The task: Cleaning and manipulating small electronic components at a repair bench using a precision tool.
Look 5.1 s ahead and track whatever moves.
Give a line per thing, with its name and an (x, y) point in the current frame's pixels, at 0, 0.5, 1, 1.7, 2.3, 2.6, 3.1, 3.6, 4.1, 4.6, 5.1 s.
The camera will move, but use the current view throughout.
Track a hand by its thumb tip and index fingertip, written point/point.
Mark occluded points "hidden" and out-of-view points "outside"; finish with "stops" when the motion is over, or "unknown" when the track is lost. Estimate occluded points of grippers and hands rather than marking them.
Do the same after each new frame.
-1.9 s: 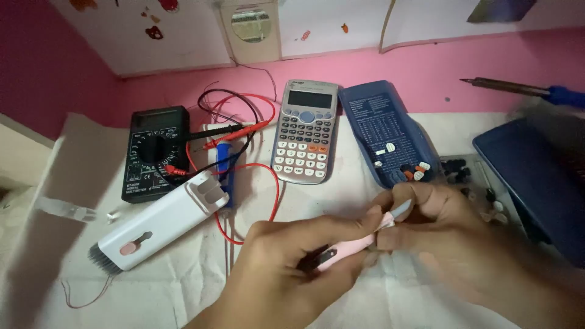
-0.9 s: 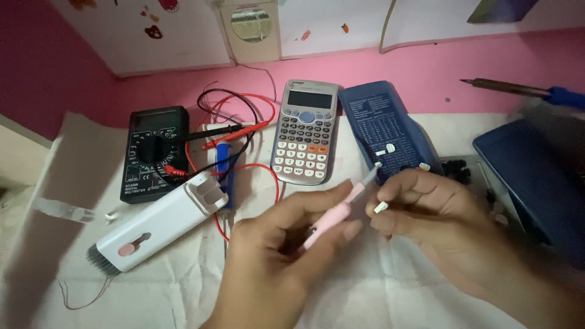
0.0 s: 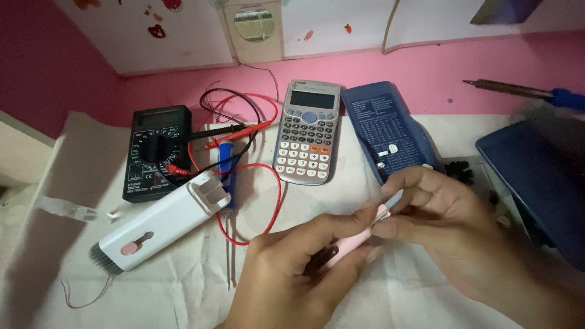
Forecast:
small white calculator key: (385, 215) (376, 217) (377, 210) (383, 204) (382, 206) (388, 203) hidden hidden hidden hidden hidden
left hand: (376, 254)/(373, 220) (368, 247)/(364, 223) (366, 245)/(363, 216) (375, 250)/(368, 213) (372, 248)/(366, 213) (371, 250)/(366, 211) (375, 255)/(370, 230) (378, 257)/(369, 234) (377, 258)/(368, 235) (376, 257)/(371, 232) (370, 257)/(364, 236)
right hand: (378, 225)/(383, 195) (373, 227)/(374, 198) (379, 221)/(379, 193) (383, 216)/(381, 193) (382, 219)/(381, 193) (386, 218)/(385, 190) (388, 224)/(389, 202) (379, 229)/(374, 213) (383, 229)/(381, 213) (384, 228)/(385, 210) (388, 228)/(386, 207)

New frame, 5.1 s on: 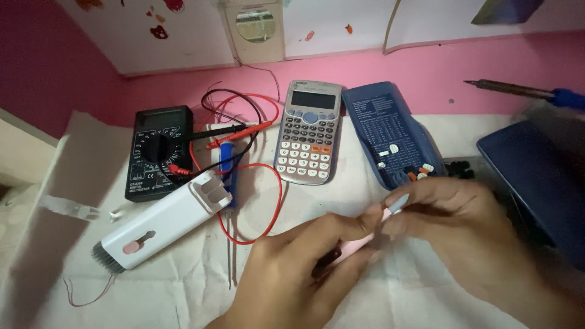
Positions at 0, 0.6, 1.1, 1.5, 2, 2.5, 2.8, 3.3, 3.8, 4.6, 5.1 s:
pink cleaning pen with grey tip: (361, 240) (362, 240) (364, 242) (346, 221) (359, 235) (364, 238) (366, 238) (356, 232) (361, 236) (363, 240) (365, 241)
small white calculator key: hidden hidden hidden (386, 214) (386, 217) (391, 216) (394, 215) (397, 202) (392, 213) stops
left hand: (371, 255)/(365, 233) (375, 255)/(375, 220) (377, 257)/(376, 226) (363, 239)/(357, 196) (375, 254)/(375, 209) (375, 253)/(375, 213) (375, 254)/(376, 211) (370, 247)/(371, 204) (376, 253)/(375, 213) (372, 256)/(376, 221) (379, 255)/(378, 221)
right hand: (389, 227)/(387, 205) (377, 233)/(370, 217) (380, 232)/(376, 214) (388, 226)/(386, 208) (377, 231)/(368, 217) (386, 229)/(391, 222) (389, 227)/(388, 219) (400, 220)/(395, 202) (386, 229)/(374, 210) (395, 226)/(398, 217) (391, 229)/(388, 220)

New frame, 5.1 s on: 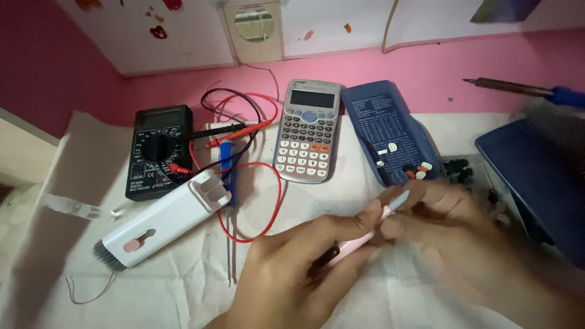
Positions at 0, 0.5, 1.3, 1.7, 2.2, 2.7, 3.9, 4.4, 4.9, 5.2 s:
pink cleaning pen with grey tip: (361, 239) (355, 235) (357, 236) (354, 233) (351, 229) (359, 236) (361, 236) (360, 238) (351, 230) (357, 236)
left hand: (374, 253)/(374, 219) (370, 250)/(369, 208) (372, 249)/(370, 210) (368, 248)/(367, 214) (369, 245)/(364, 205) (373, 251)/(373, 214) (372, 253)/(372, 208) (374, 256)/(369, 220) (367, 248)/(365, 211) (373, 255)/(370, 221)
right hand: (388, 227)/(385, 218) (390, 227)/(381, 205) (387, 224)/(380, 207) (383, 226)/(374, 208) (386, 213)/(373, 200) (381, 226)/(372, 209) (385, 226)/(388, 194) (387, 223)/(389, 186) stops

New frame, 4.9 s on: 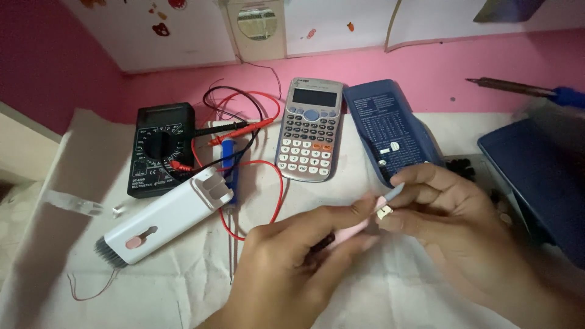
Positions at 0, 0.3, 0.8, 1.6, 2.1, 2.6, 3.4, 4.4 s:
pink cleaning pen with grey tip: (355, 228) (360, 234) (358, 233) (353, 228) (355, 227) (336, 208) (331, 202) (320, 195)
small white calculator key: (384, 212) (385, 212) (386, 211) (383, 214) (385, 213) hidden hidden (399, 151)
left hand: (371, 246)/(369, 209) (377, 253)/(374, 220) (375, 251)/(372, 216) (372, 245)/(371, 218) (374, 249)/(376, 213) (356, 224)/(356, 189) (348, 217)/(349, 184) (334, 205)/(336, 173)
right hand: (391, 221)/(393, 183) (391, 224)/(393, 184) (391, 221)/(394, 184) (387, 223)/(392, 188) (389, 221)/(393, 188) (422, 156)/(415, 150) (423, 146)/(413, 135) (484, 197)/(471, 181)

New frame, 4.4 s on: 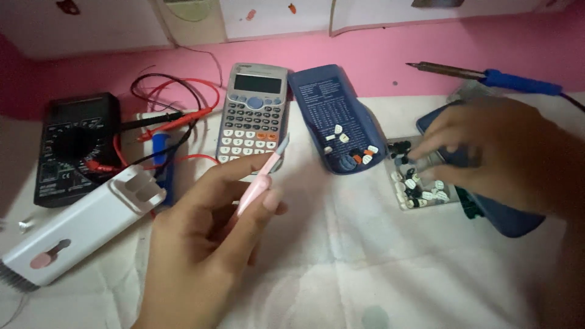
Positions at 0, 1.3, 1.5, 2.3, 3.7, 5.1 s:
pink cleaning pen with grey tip: (256, 189) (261, 191) (262, 190) (269, 193) (281, 215) (288, 223)
small white calculator key: hidden hidden hidden (323, 173) (332, 192) (337, 197)
left hand: (271, 198)/(274, 163) (279, 201)/(276, 167) (280, 200)/(276, 167) (284, 203)/(285, 175) (299, 227)/(303, 187) (307, 232)/(305, 210)
right hand: (425, 175)/(413, 161) (410, 172)/(403, 174) (408, 173)/(403, 175) (330, 178)/(318, 171) (334, 205)/(330, 191) (341, 202)/(344, 174)

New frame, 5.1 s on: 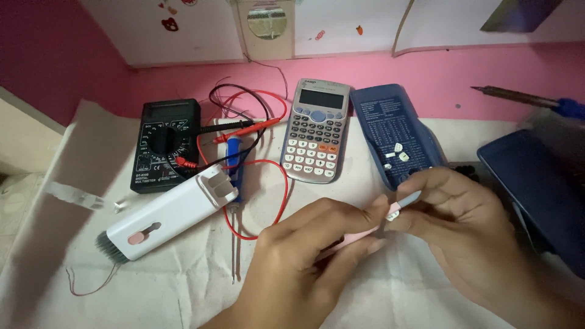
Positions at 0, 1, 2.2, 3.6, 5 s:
left hand: (381, 243)/(381, 223) (385, 241)/(387, 222) (378, 240)/(391, 213) (387, 245)/(387, 225) (382, 239)/(379, 231)
right hand: (396, 220)/(402, 193) (392, 217)/(398, 177) (392, 220)/(398, 185) stops

